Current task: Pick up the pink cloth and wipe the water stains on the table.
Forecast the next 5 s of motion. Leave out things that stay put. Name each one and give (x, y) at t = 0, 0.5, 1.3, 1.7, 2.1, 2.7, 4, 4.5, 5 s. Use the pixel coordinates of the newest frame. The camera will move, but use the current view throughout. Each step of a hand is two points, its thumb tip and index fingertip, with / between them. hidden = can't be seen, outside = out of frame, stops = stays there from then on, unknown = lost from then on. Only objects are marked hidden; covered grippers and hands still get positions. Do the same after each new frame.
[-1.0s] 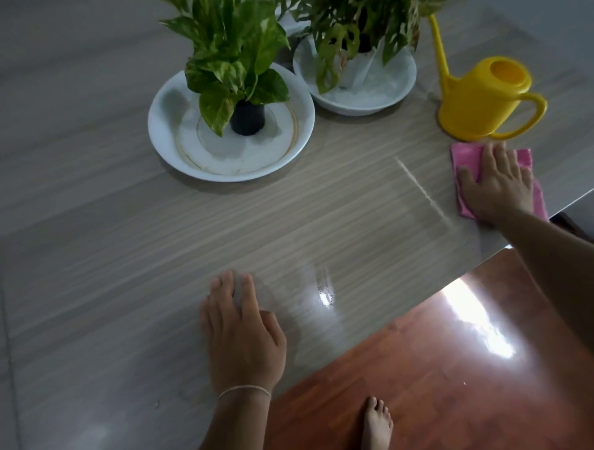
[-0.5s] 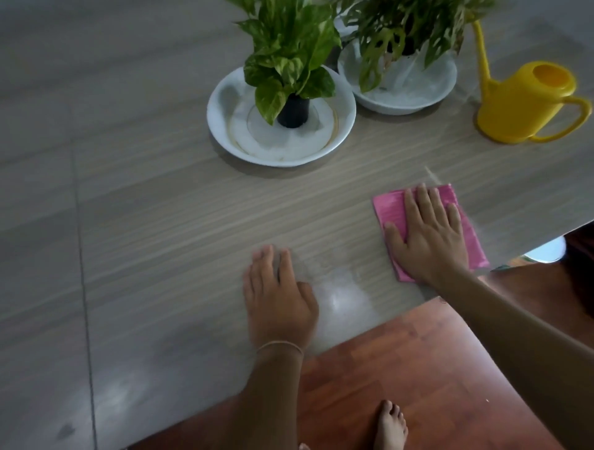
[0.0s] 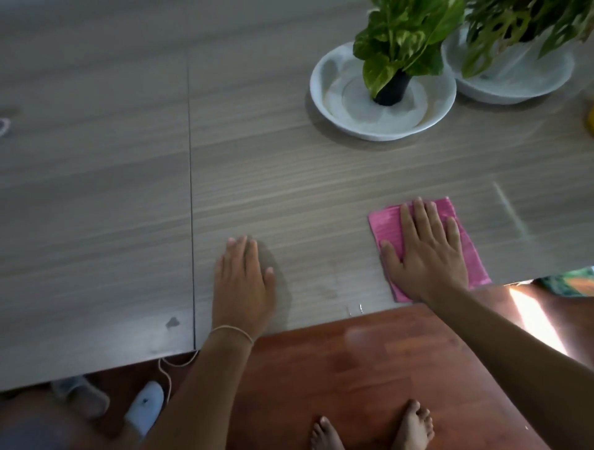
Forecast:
pink cloth: (427, 250) (355, 242) (273, 141) (292, 200) (381, 245) (473, 190) (506, 201) (521, 165) (495, 192)
left hand: (267, 268)/(250, 242) (260, 273)/(246, 246) (263, 277)/(241, 249) (259, 275)/(240, 248) (259, 273)/(241, 247) (261, 273)/(239, 248) (380, 213)/(361, 191) (383, 223)/(364, 199) (383, 224)/(366, 194)
right hand: (386, 240)/(410, 206) (316, 237)/(338, 201) (243, 138)/(259, 115) (258, 198)/(274, 168) (343, 242)/(360, 206) (439, 174)/(466, 153) (470, 185)/(495, 160) (485, 150)/(512, 128) (460, 178)/(482, 154)

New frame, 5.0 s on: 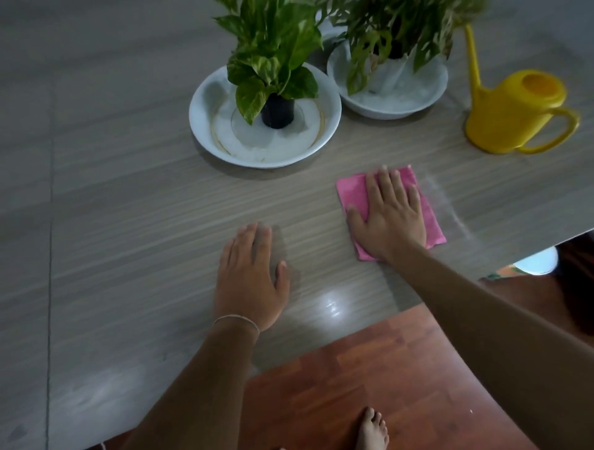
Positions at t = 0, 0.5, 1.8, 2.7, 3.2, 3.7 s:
pink cloth: (389, 212) (372, 285) (457, 248) (306, 266) (205, 278) (188, 288)
left hand: (279, 262)/(261, 229) (279, 262)/(259, 225) (280, 260)/(263, 230) (188, 286)/(181, 264) (140, 316)/(129, 293) (138, 316)/(125, 295)
right hand: (353, 203)/(375, 174) (332, 282)/(351, 241) (417, 236)/(439, 202) (262, 259)/(289, 219) (159, 281)/(185, 232) (177, 249)/(203, 230)

